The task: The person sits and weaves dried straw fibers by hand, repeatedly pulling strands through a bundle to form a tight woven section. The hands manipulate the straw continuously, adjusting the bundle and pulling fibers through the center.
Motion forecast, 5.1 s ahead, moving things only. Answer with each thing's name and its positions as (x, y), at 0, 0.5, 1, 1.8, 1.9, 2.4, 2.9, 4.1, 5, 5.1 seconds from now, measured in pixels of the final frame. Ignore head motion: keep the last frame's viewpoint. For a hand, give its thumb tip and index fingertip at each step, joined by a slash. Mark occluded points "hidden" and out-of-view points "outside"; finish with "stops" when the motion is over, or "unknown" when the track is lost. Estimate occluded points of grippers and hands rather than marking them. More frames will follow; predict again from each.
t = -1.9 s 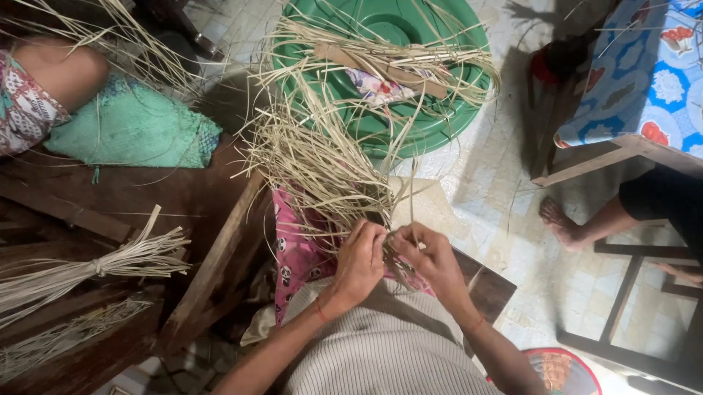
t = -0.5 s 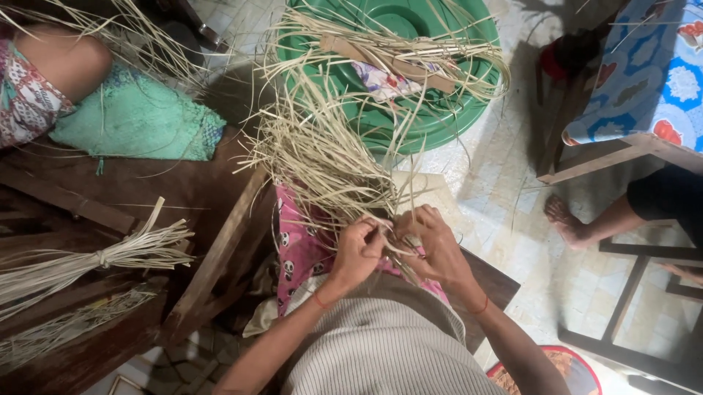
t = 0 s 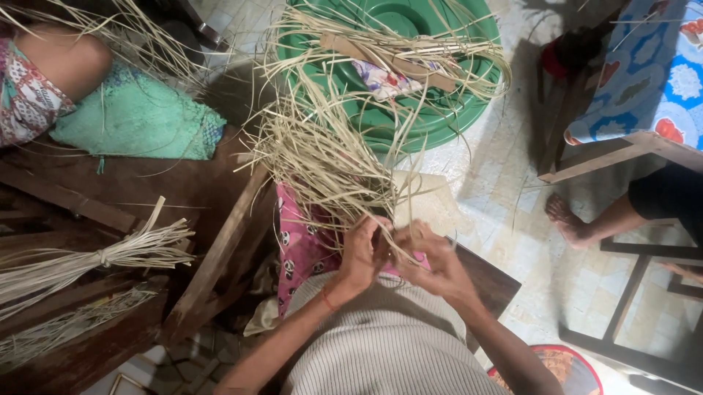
left hand: (390, 231)/(391, 228) (384, 232)/(385, 236) (394, 240)/(392, 245) (384, 224)/(385, 234) (387, 224)/(382, 236) (387, 234)/(386, 229) (387, 229)/(373, 221) (398, 231)/(389, 233) (391, 250)/(383, 222) (383, 241)/(383, 225)
right hand: (395, 271)/(393, 265) (407, 248)/(404, 250) (406, 218)/(405, 219) (635, 275)/(573, 292) (670, 272)/(637, 288) (397, 230)/(389, 223) (388, 230)/(386, 222) (403, 217)/(408, 188) stops

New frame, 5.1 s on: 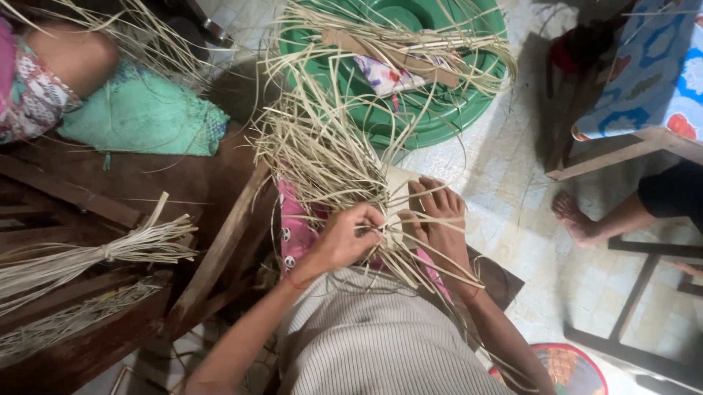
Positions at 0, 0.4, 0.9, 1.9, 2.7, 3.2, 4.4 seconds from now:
left hand: (382, 238)/(383, 223) (316, 246)/(312, 225) (367, 243)/(360, 201) (294, 166)/(299, 160) (379, 243)/(373, 243) (377, 235)/(379, 233) (388, 235)/(394, 226)
right hand: (403, 215)/(410, 185) (402, 215)/(410, 183) (404, 216)/(412, 186) (400, 219)/(412, 187) (401, 233)/(400, 210) (392, 240)/(383, 229) (398, 250)/(394, 237)

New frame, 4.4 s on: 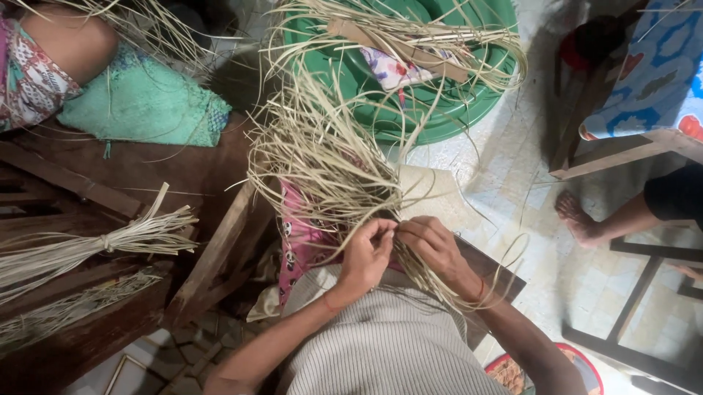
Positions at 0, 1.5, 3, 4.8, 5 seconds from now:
partly woven straw basket with loose strands: (362, 179) (348, 172) (331, 163) (324, 162) (325, 163)
left hand: (391, 233)/(398, 224) (376, 220)/(373, 231) (366, 207)/(355, 200) (352, 193)/(350, 187) (348, 211)/(343, 200)
right hand: (402, 249)/(398, 236) (396, 257)/(380, 238) (394, 185)/(399, 162) (484, 231)/(485, 235) (387, 201)/(383, 198)

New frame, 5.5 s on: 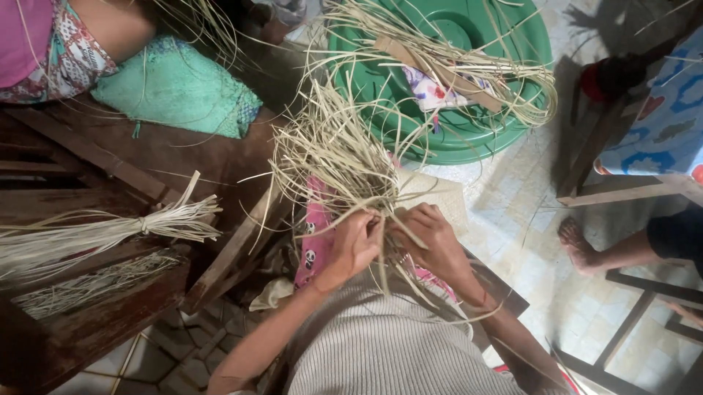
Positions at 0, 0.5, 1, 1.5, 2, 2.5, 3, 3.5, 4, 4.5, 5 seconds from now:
green plastic bin with round lid: (439, 60) (439, 60) (439, 60) (439, 60) (441, 60) (450, 76) (473, 97) (473, 103) stops
left hand: (381, 231)/(379, 233) (383, 234)/(390, 230) (389, 228)/(388, 222) (385, 241)/(392, 226) (387, 235)/(389, 231) (387, 233)/(386, 226) (393, 235)/(391, 231) (396, 232)/(396, 231) (403, 232)/(403, 232) (403, 240)/(405, 239) (396, 233)/(397, 228)
right hand: (394, 232)/(393, 229) (404, 227)/(401, 223) (408, 238)/(404, 239) (427, 212)/(427, 215) (481, 141)/(469, 141) (476, 171)/(472, 170) (484, 195)/(481, 199) (504, 233)/(516, 221) (421, 246)/(420, 241) (419, 247)/(415, 251) (406, 241)/(409, 231)

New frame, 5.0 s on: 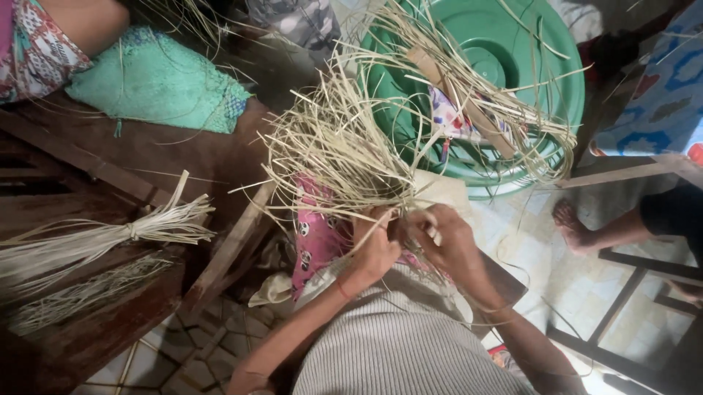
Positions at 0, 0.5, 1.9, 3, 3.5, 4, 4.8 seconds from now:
left hand: (396, 225)/(397, 220) (406, 222)/(409, 223) (369, 211)/(385, 228) (404, 222)/(403, 214) (399, 218)/(405, 210) (400, 220)/(396, 216) (388, 219)/(383, 226)
right hand: (409, 234)/(412, 224) (407, 254)/(414, 255) (402, 229)/(402, 214) (445, 228)/(430, 218) (402, 230)/(403, 219) (426, 218)/(422, 223) (474, 288)/(458, 286)

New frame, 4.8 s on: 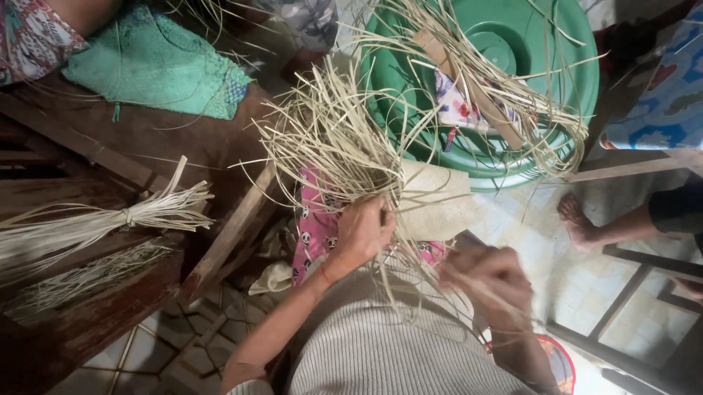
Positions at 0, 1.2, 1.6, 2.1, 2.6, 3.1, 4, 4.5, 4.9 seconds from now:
left hand: (390, 212)/(385, 220) (392, 222)/(403, 215) (402, 216)/(402, 219) (406, 220)/(406, 219) (408, 227)/(409, 222) (410, 221)/(411, 218) (411, 218)/(413, 214) (415, 220)/(416, 219) (412, 216)/(412, 215)
right hand: (478, 287)/(461, 285) (412, 228)/(408, 228) (413, 236)/(411, 230) (414, 234)/(419, 232) (415, 230)/(410, 238) (421, 213)/(418, 212) (418, 219)/(418, 224) (431, 205)/(429, 210) (416, 205)/(422, 198)

